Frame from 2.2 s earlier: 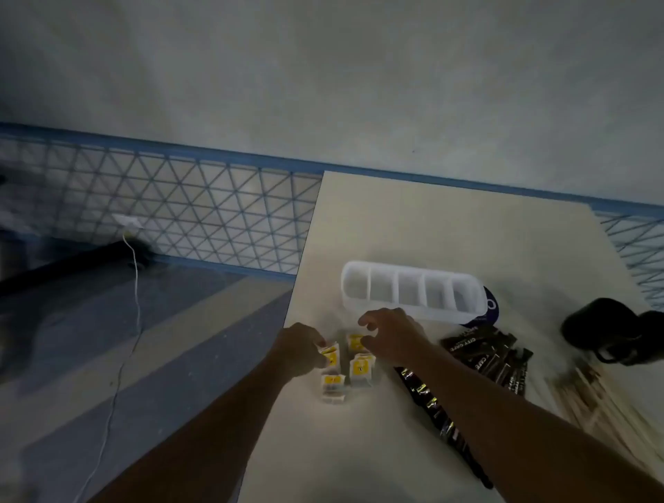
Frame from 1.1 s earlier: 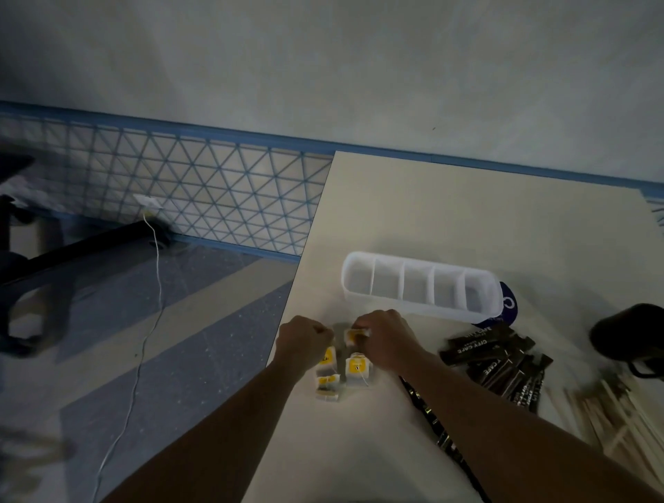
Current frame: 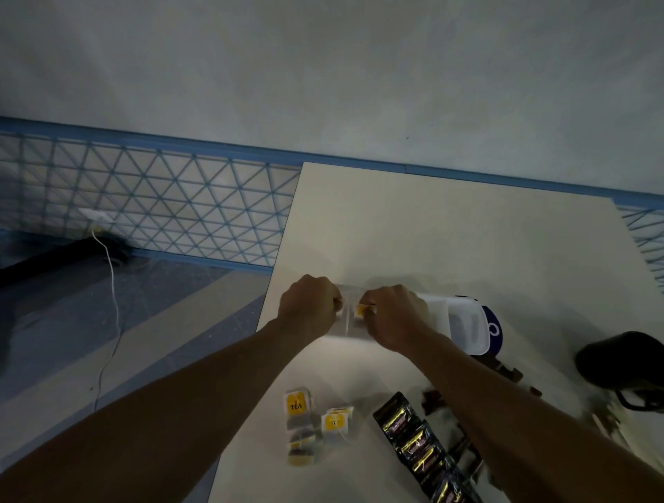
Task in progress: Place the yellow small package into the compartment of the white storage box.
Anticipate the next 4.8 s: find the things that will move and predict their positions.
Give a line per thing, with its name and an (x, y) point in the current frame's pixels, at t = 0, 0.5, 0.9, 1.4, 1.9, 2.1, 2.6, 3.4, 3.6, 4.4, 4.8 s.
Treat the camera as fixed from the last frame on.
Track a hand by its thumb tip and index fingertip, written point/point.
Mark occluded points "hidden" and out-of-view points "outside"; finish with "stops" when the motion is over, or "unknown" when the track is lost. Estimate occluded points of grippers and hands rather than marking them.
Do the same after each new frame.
yellow-label tea bag: (298, 407) (298, 407) (298, 407) (298, 407) (298, 407) (298, 407) (301, 420) (288, 427) (289, 431) (308, 389) (331, 315)
yellow-label tea bag: (343, 412) (343, 412) (343, 412) (343, 412) (343, 412) (343, 412) (343, 411) (338, 403) (341, 402) (353, 384) (368, 321)
left hand: (332, 300)/(338, 299) (332, 298)/(342, 287) (329, 292)/(342, 284) (324, 292)/(325, 277) (299, 398)/(288, 376) (305, 424)/(289, 380) (299, 425)/(292, 402) (301, 432)/(298, 418) (309, 462)/(298, 414) (303, 385)/(305, 377) (324, 312)/(326, 301)
right hand: (369, 310)/(360, 303) (374, 308)/(365, 305) (372, 303)/(368, 303) (369, 305)/(361, 297) (341, 403)/(331, 384) (340, 422)/(330, 392) (338, 419)/(330, 394) (346, 402)/(337, 403) (345, 405)/(338, 400) (358, 378)/(355, 377) (381, 323)/(378, 321)

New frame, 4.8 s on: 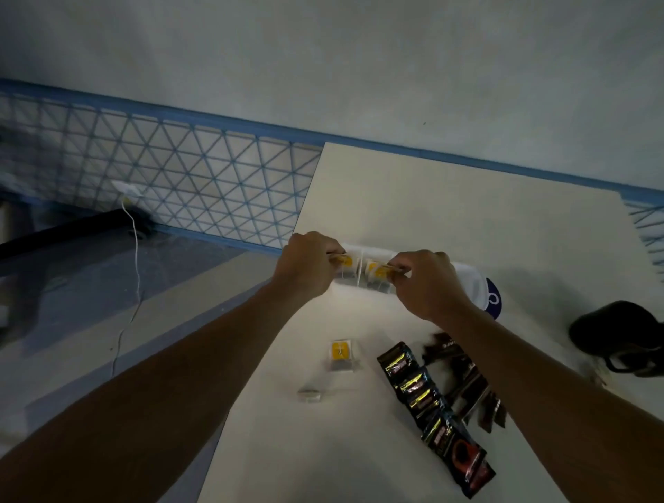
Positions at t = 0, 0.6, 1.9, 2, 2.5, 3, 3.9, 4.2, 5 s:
yellow-label tea bag: (309, 395) (309, 395) (309, 395) (309, 395) (309, 395) (309, 395) (335, 297) (345, 274) (345, 268)
yellow-label tea bag: (340, 354) (340, 354) (340, 354) (340, 354) (340, 354) (335, 352) (375, 307) (388, 279) (390, 267)
left hand: (339, 259)/(342, 252) (337, 270)/(344, 261) (347, 272)/(350, 259) (347, 275)/(348, 256) (328, 328)/(320, 322) (317, 424)/(313, 374) (343, 294)/(333, 295) (345, 270)/(343, 267) (348, 270)/(347, 263)
right hand: (390, 274)/(387, 273) (386, 277)/(382, 279) (383, 282)/(379, 276) (385, 282)/(378, 276) (344, 320)/(340, 313) (325, 370)/(330, 333) (372, 303)/(377, 301) (391, 276)/(390, 273) (395, 267)/(387, 263)

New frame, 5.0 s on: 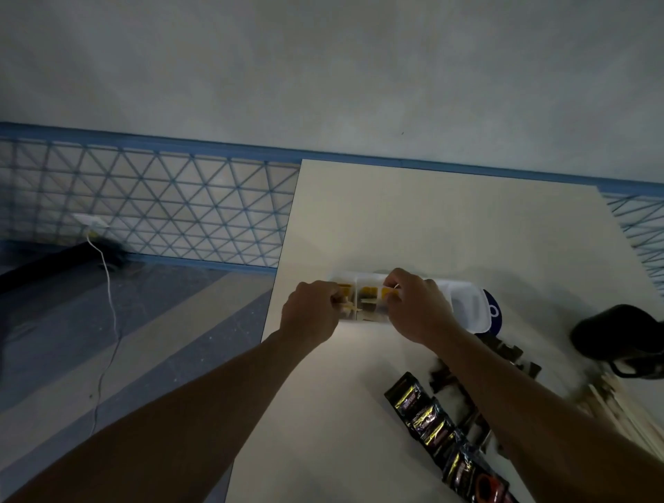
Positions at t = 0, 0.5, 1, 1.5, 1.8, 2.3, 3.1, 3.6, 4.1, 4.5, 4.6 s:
yellow-label tea bag: (340, 298) (339, 297) (373, 301) (374, 298) (372, 302) (371, 300) hidden hidden hidden hidden hidden
yellow-label tea bag: (388, 295) (386, 294) (401, 284) (394, 281) (387, 281) (392, 281) (377, 296) (371, 300) (366, 304) (367, 294) (367, 294)
left hand: (343, 301)/(341, 292) (339, 303)/(342, 296) (365, 303)/(375, 290) (366, 289)/(374, 290) (367, 292)/(372, 293) (361, 298)/(373, 286) (343, 286)/(345, 274) (335, 292)/(338, 284) (340, 299)/(343, 295) (341, 289)/(349, 286) (341, 285)/(348, 284)
right hand: (393, 295)/(385, 290) (388, 293)/(380, 294) (400, 283)/(394, 287) (392, 275)/(387, 276) (385, 278)/(375, 277) (393, 278)/(385, 279) (377, 305)/(371, 292) (380, 296)/(370, 295) (376, 306)/(375, 304) (381, 292)/(374, 292) (382, 292)/(374, 293)

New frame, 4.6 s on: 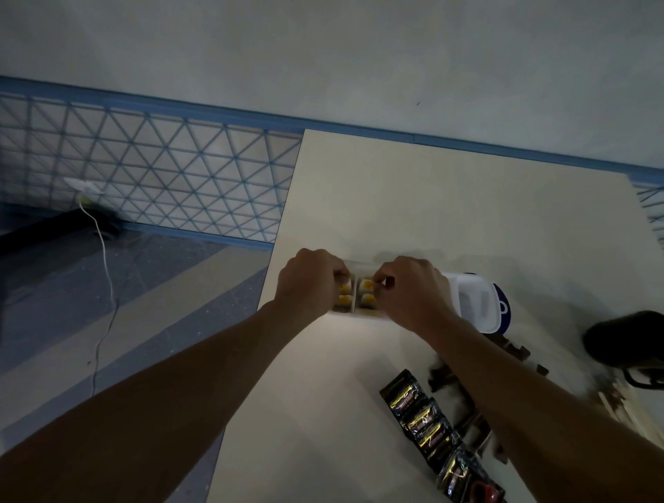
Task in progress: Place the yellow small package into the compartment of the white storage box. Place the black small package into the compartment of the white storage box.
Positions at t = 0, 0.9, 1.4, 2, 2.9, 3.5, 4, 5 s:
bunch of black coffee sachets: (413, 407) (413, 407) (413, 407) (413, 407) (413, 407) (413, 407) (413, 407) (434, 434)
left hand: (340, 274)/(348, 273) (334, 278)/(340, 266) (340, 264)/(344, 264) (338, 272)/(340, 258) (339, 269)/(338, 265) (341, 269)/(339, 264) (340, 270)/(339, 267) (432, 419)/(432, 404)
right hand: (384, 284)/(375, 284) (379, 281)/(376, 272) (387, 272)/(381, 275) (387, 278)/(381, 269) (385, 283)/(376, 286) (387, 292)/(379, 278) (397, 286)/(388, 279) (465, 447)/(460, 424)

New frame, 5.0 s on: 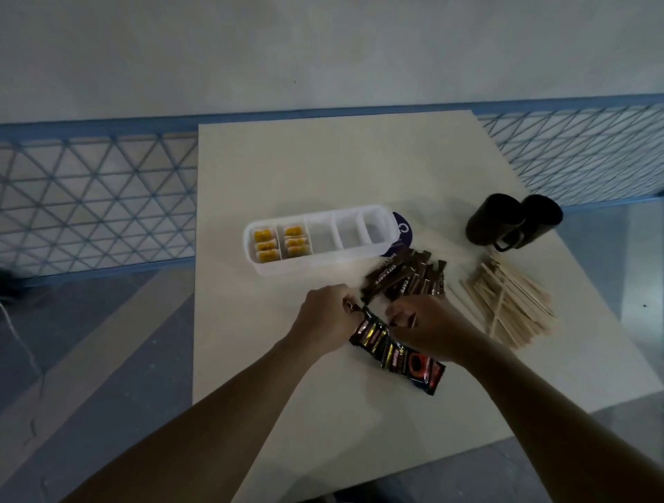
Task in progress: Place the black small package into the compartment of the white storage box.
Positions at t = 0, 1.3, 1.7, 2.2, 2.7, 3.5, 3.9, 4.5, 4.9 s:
bunch of black coffee sachets: (371, 332) (369, 332) (374, 327) (361, 271) (338, 261) (329, 215) (322, 224) (320, 232) (317, 228)
left hand: (360, 312)/(359, 303) (394, 367)/(382, 348) (406, 359)/(379, 336) (362, 291)/(369, 287) (340, 280)/(339, 266) (318, 233)/(294, 202) (317, 261)/(291, 211) stops
right hand: (391, 326)/(385, 313) (411, 370)/(410, 351) (410, 365)/(408, 351) (361, 290)/(361, 267) (348, 244)/(337, 226) (337, 215)/(334, 201) (333, 226)/(325, 206) (327, 239)/(321, 216) (320, 246)/(309, 199)

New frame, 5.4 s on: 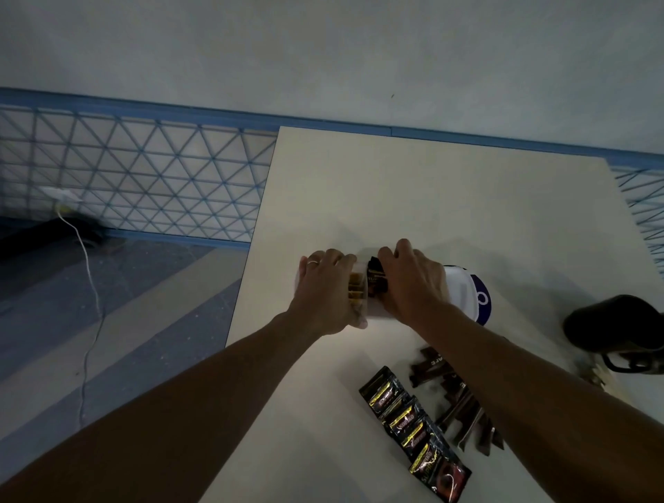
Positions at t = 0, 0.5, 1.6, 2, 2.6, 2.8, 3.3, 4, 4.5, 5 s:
bunch of black coffee sachets: (377, 277) (377, 279) (377, 262) stops
bunch of black coffee sachets: (396, 409) (396, 409) (418, 416) (401, 402) (404, 387) (420, 378) (407, 318) (387, 284) (385, 281) (378, 289)
black coffee sachet: (449, 479) (449, 479) (449, 479) (439, 468) (425, 452) (414, 441) stops
left hand: (372, 322)/(353, 257) (372, 323)/(353, 257) (411, 423)/(404, 401) (406, 454)/(401, 425) (406, 455)/(405, 412) (426, 443)/(416, 402) (401, 363)/(407, 355) (376, 306)/(382, 309) (371, 308)/(349, 247) (371, 320)/(348, 254)
right hand: (382, 295)/(386, 259) (384, 293)/(375, 248) (437, 470)/(431, 394) (422, 468)/(415, 392) (428, 445)/(421, 415) (426, 415)/(423, 384) (427, 351)/(422, 331) (408, 299)/(397, 281) (401, 295)/(398, 272) (386, 295)/(382, 273)

